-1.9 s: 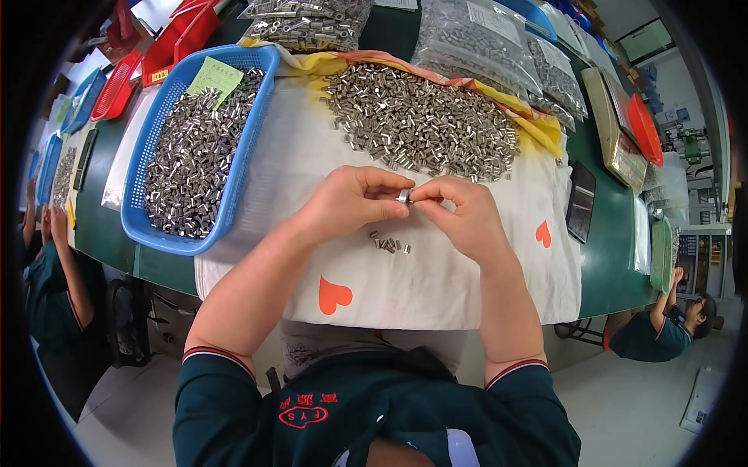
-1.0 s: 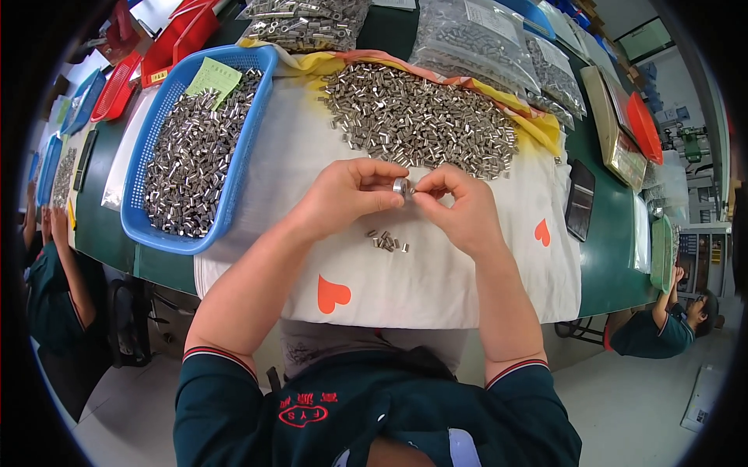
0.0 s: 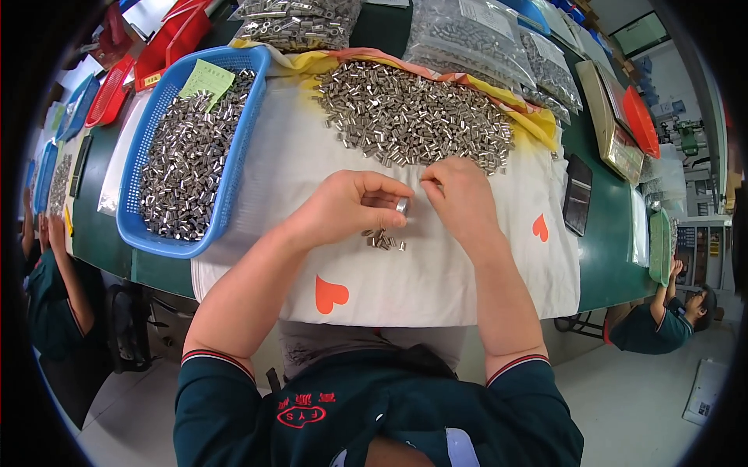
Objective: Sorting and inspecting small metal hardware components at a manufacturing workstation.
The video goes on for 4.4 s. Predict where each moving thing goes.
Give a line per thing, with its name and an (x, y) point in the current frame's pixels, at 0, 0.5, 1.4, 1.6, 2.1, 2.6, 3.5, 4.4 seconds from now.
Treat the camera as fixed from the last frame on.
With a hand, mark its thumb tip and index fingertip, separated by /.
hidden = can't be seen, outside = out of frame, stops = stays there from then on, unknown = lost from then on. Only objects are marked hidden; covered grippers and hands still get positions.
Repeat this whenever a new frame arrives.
silver ring gauge: (402, 205) (398, 191) (402, 204) (398, 189) (398, 186) (409, 236) (381, 189) (402, 239)
left hand: (399, 225)/(407, 202) (395, 205)/(399, 181) (398, 220)/(406, 198) (395, 205)/(402, 183) (394, 200)/(398, 177) (400, 248)/(412, 222) (380, 204)/(385, 178) (396, 254)/(404, 230)
right hand: (428, 182)/(430, 176) (412, 200)/(412, 195) (433, 183)/(434, 181) (424, 190)/(423, 186) (412, 194)/(413, 190) (424, 168)/(427, 166) (405, 200)/(407, 194) (449, 175)/(450, 171)

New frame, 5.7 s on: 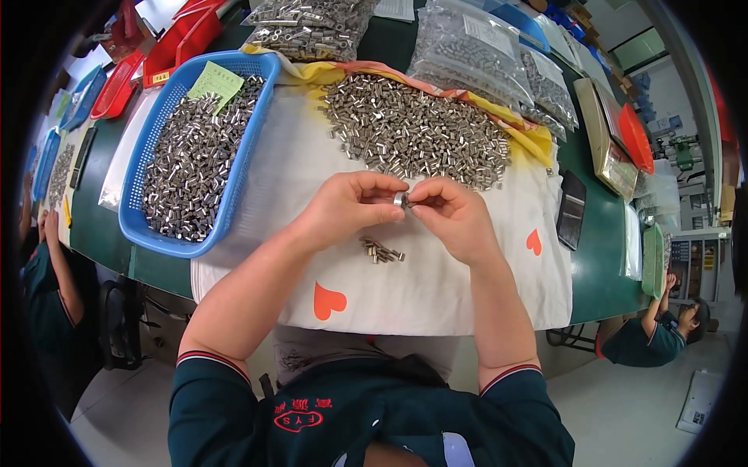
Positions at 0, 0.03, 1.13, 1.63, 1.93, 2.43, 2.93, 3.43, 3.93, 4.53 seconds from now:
silver ring gauge: (401, 200) (400, 200) (405, 223) (400, 200) (404, 202) (403, 223) (418, 197) (414, 198) (408, 222) (405, 212)
left hand: (396, 213)/(403, 189) (396, 213)/(403, 189) (401, 232)/(407, 210) (397, 216)/(403, 190) (399, 216)/(404, 193) (400, 233)/(406, 211) (413, 213)/(416, 190) (405, 214)/(409, 189) (406, 235)/(410, 214) (400, 227)/(408, 206)
right hand: (416, 208)/(414, 197) (415, 208)/(414, 198) (438, 204)/(436, 199) (429, 205)/(428, 198) (416, 213)/(414, 207) (434, 207)/(439, 196) (446, 195)/(445, 192) (420, 207)/(420, 201) (433, 207)/(433, 200) (442, 193)/(444, 192)

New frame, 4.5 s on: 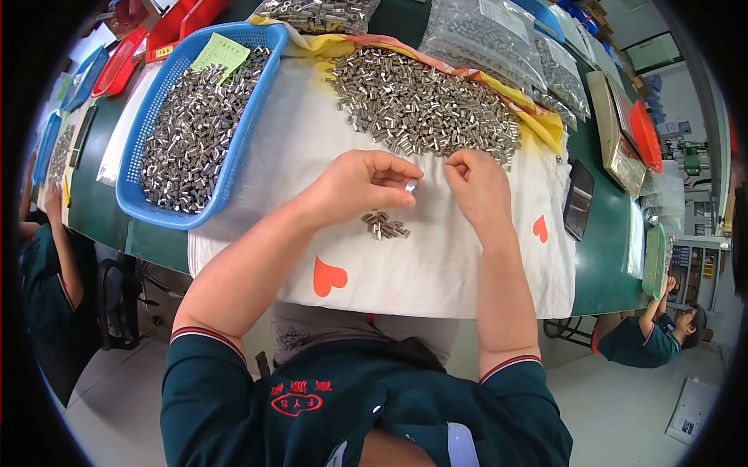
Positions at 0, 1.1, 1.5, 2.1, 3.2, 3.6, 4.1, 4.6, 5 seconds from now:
silver ring gauge: (411, 186) (413, 164) (422, 157) (412, 181) (415, 198) (410, 169) (407, 172) (412, 197) (411, 176)
left hand: (405, 201)/(415, 180) (417, 174)/(414, 154) (420, 178)/(418, 152) (407, 189)/(412, 169) (411, 213)/(420, 192) (406, 183)/(415, 159) (405, 183)/(408, 163) (409, 209)/(414, 189) (407, 187)/(415, 166)
right hand: (449, 169)/(452, 168) (427, 178)/(424, 169) (434, 171)/(432, 162) (423, 189)/(421, 183) (436, 161)/(439, 157) (426, 181)/(425, 173) (420, 184)/(421, 179) (449, 165)/(452, 161) (438, 169)/(440, 166)

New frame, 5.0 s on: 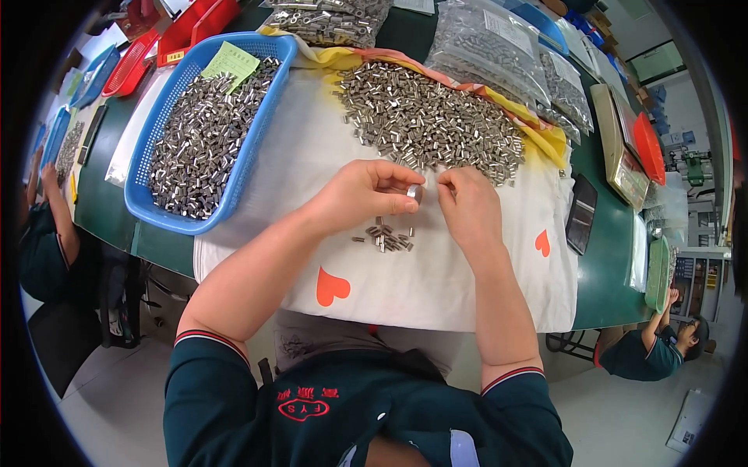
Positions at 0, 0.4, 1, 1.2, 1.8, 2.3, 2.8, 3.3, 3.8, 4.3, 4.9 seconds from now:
silver ring gauge: (415, 193) (413, 190) (413, 198) (417, 216) (414, 190) (410, 188) (419, 219) (412, 190) (414, 189) (411, 192) (420, 216)
small metal sleeve: hidden hidden hidden hidden hidden hidden (428, 171) (418, 194) (421, 192) hidden hidden
left hand: (411, 204)/(420, 183) (410, 201)/(417, 180) (410, 208)/(418, 190) (415, 233)/(422, 210) (410, 202)/(417, 180) (409, 202)/(414, 181) (412, 233)/(422, 210) (408, 202)/(416, 180) (409, 199)/(418, 179) (408, 205)/(414, 184) (411, 228)/(422, 206)
right hand: (442, 186)/(444, 183) (429, 200)/(427, 192) (427, 205)/(432, 197) (439, 187)/(444, 183) (429, 200)/(428, 192) (426, 199)/(427, 195) (433, 179)/(437, 173) (428, 200)/(427, 191) (432, 198)/(431, 191) (426, 203)/(427, 197) (440, 178)/(443, 171)

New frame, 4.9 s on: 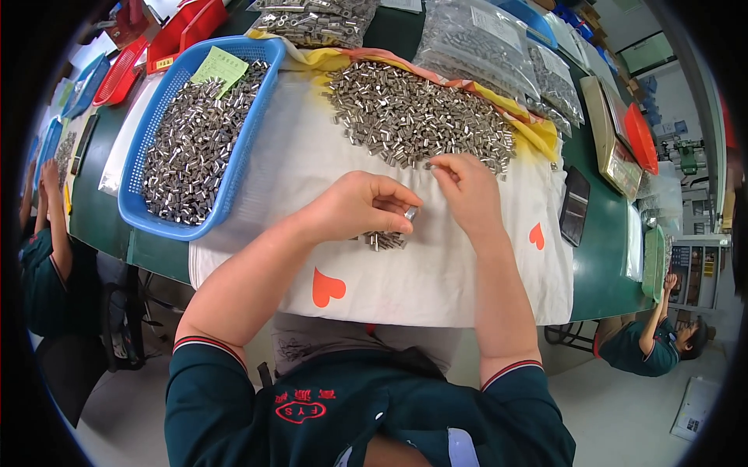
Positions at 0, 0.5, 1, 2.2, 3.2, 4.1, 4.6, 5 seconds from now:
silver ring gauge: (411, 214) (437, 173) hidden (395, 216) (405, 193) (408, 209) (414, 185) (401, 183)
left hand: (403, 226)/(413, 204) (430, 192)/(433, 172) (440, 209)/(442, 184) (389, 228)/(404, 206) (401, 205)/(413, 183) (405, 223)/(412, 202) (414, 195)/(425, 174) (397, 196)/(404, 175)
right hand: (430, 175)/(434, 168) (439, 168)/(442, 160) (449, 176)/(455, 161) (424, 187)/(424, 180) (418, 201)/(418, 194) (423, 206)/(425, 194) (434, 164)/(434, 157) (423, 194)/(422, 183)

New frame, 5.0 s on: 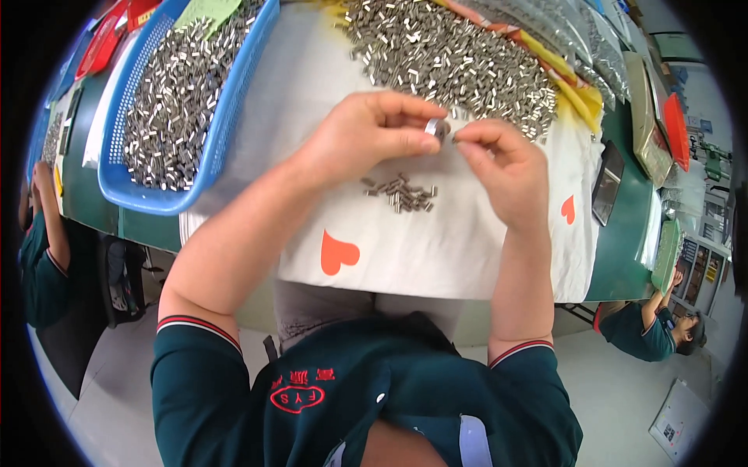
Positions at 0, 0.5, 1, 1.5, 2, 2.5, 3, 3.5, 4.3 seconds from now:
silver ring gauge: (437, 130) (437, 130) (437, 148) (438, 136) (435, 134) (441, 159) (433, 139) (435, 134) (443, 178)
left hand: (432, 146)/(441, 120) (432, 143)/(438, 119) (435, 162)/(443, 138) (433, 158)/(444, 130) (429, 149)/(437, 121) (436, 175)/(443, 149) (431, 160)/(440, 135) (430, 147)/(437, 124) (439, 196)/(448, 167)
right hand: (463, 146)/(463, 132) (451, 143)/(456, 137) (454, 150)/(458, 143) (465, 125)/(467, 120) (448, 148)/(448, 140) (465, 134)/(471, 124) (470, 127)/(471, 119) (448, 146)/(452, 137) (450, 110)/(452, 101)

